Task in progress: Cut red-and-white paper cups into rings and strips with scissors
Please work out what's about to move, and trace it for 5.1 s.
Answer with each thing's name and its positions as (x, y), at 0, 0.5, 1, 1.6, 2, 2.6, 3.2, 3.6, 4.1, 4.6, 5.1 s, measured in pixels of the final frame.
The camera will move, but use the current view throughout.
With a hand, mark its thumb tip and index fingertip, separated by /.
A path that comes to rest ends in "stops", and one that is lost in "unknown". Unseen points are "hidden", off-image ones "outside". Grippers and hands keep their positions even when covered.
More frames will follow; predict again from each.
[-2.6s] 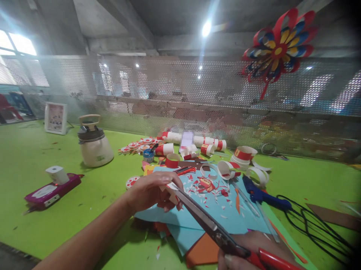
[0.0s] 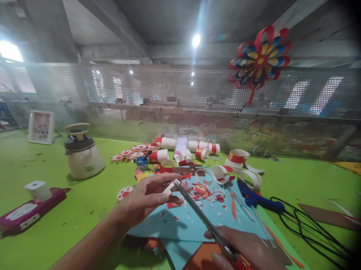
round white paper cup base: (171, 188) (172, 184) (165, 176) (168, 181) stops
left hand: (170, 199)/(183, 179) (176, 198)/(177, 166) (174, 185)/(169, 163) (172, 190)/(172, 167) (172, 191)/(174, 169) (173, 192)/(174, 170) (172, 193)/(174, 168) stops

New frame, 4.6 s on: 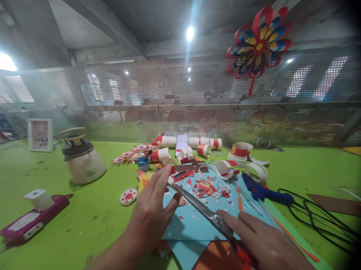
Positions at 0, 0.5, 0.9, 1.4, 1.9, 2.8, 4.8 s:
scissors with red and yellow handles: (224, 222) (224, 219) (224, 217) (228, 208) (231, 204) (231, 209) hidden
round white paper cup base: (171, 181) (171, 182) (170, 182) (176, 186) (179, 185) (177, 183) (163, 183)
left hand: (172, 191)/(173, 165) (172, 192)/(174, 166) (173, 188)/(172, 166) (185, 194)/(178, 176) (186, 197)/(182, 175) (183, 194)/(179, 171) (157, 163)/(174, 180)

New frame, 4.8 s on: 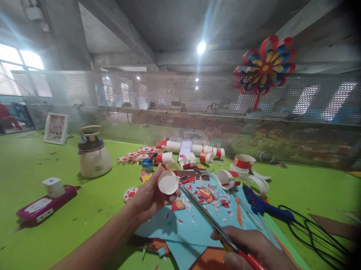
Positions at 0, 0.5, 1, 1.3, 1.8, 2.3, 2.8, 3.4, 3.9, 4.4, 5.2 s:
scissors with red and yellow handles: hidden (224, 218) (223, 218) (223, 218) (225, 211) (221, 220) (219, 222) (223, 225) (221, 223) (221, 225) (221, 220)
round white paper cup base: (168, 183) (168, 179) (169, 176) (169, 176) (172, 192) (175, 192) (176, 190) (169, 184) (168, 181) (173, 184) (180, 189)
left hand: (165, 165)/(178, 181) (160, 169)/(174, 172) (160, 166)/(174, 169) (163, 166)/(177, 170) (182, 206)/(184, 185) (185, 207)/(181, 183) (178, 182)/(180, 190) (166, 170)/(174, 175) (164, 167)/(173, 173) (166, 172)/(179, 175) (187, 198)/(185, 182)

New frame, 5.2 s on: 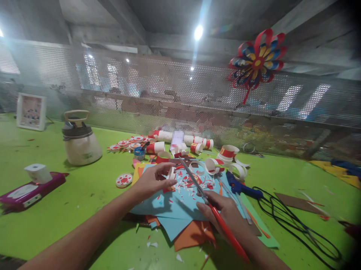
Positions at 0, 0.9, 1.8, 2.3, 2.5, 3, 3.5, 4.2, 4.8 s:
scissors with red and yellow handles: (205, 198) (203, 203) (200, 206) stops
round white paper cup base: (171, 174) (166, 180) (163, 177) (162, 180) (160, 186) (154, 186) stops
left hand: (177, 181)/(176, 168) (173, 181)/(170, 176) (165, 169)/(170, 170) (161, 183)/(169, 173) (159, 183)/(165, 178) (153, 168)/(155, 167) (165, 179)/(168, 175) (149, 157)/(152, 160) (147, 158)/(149, 162)
right hand: (198, 203)/(198, 205) (207, 210)/(201, 198) (209, 219)/(203, 210) (206, 211)/(201, 200) (204, 214)/(199, 204) (206, 198)/(202, 194) (205, 197)/(202, 195) (220, 163)/(221, 167) (224, 168)/(225, 173)

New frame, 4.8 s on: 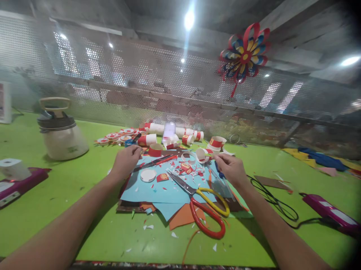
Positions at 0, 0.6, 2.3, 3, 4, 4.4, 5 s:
cut white paper cup piece with red marks: (170, 140) (170, 140) (170, 140) (170, 140) (170, 140) (176, 137) (179, 137)
left hand: (140, 149)/(143, 153) (139, 147)/(138, 149) (145, 151)/(143, 158) (147, 151)/(142, 162) (152, 152)/(156, 148) (152, 152)/(156, 151) (152, 154)/(157, 154)
right hand: (214, 155)/(215, 159) (233, 147)/(230, 152) (221, 153)/(220, 153) (224, 152)/(223, 151) unknown

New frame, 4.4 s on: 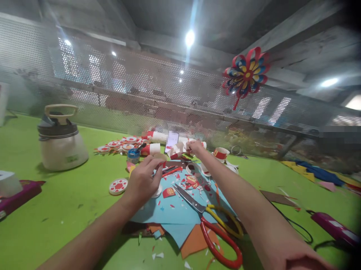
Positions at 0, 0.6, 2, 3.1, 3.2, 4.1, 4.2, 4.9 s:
scissors with red and yellow handles: (201, 209) (201, 209) (201, 209) (201, 210) (201, 209) (216, 200) (214, 199) (208, 202)
cut white paper cup piece with red marks: (180, 148) (184, 148) (195, 154) (161, 158) (162, 157) (168, 162) (169, 164) (171, 175)
left hand: (161, 166)/(165, 164) (161, 168)/(165, 168) (153, 157)/(155, 156) (162, 160)/(159, 160) (165, 163)/(162, 163) (168, 164)/(166, 166) (169, 165)/(167, 168) (175, 177)/(175, 184)
right hand: (183, 139)/(184, 138) (186, 143)/(186, 142) (197, 156)/(199, 159) (230, 237)/(211, 218) (232, 240)/(208, 216) (220, 219)/(210, 200) (213, 217)/(207, 202) (204, 217)/(195, 202)

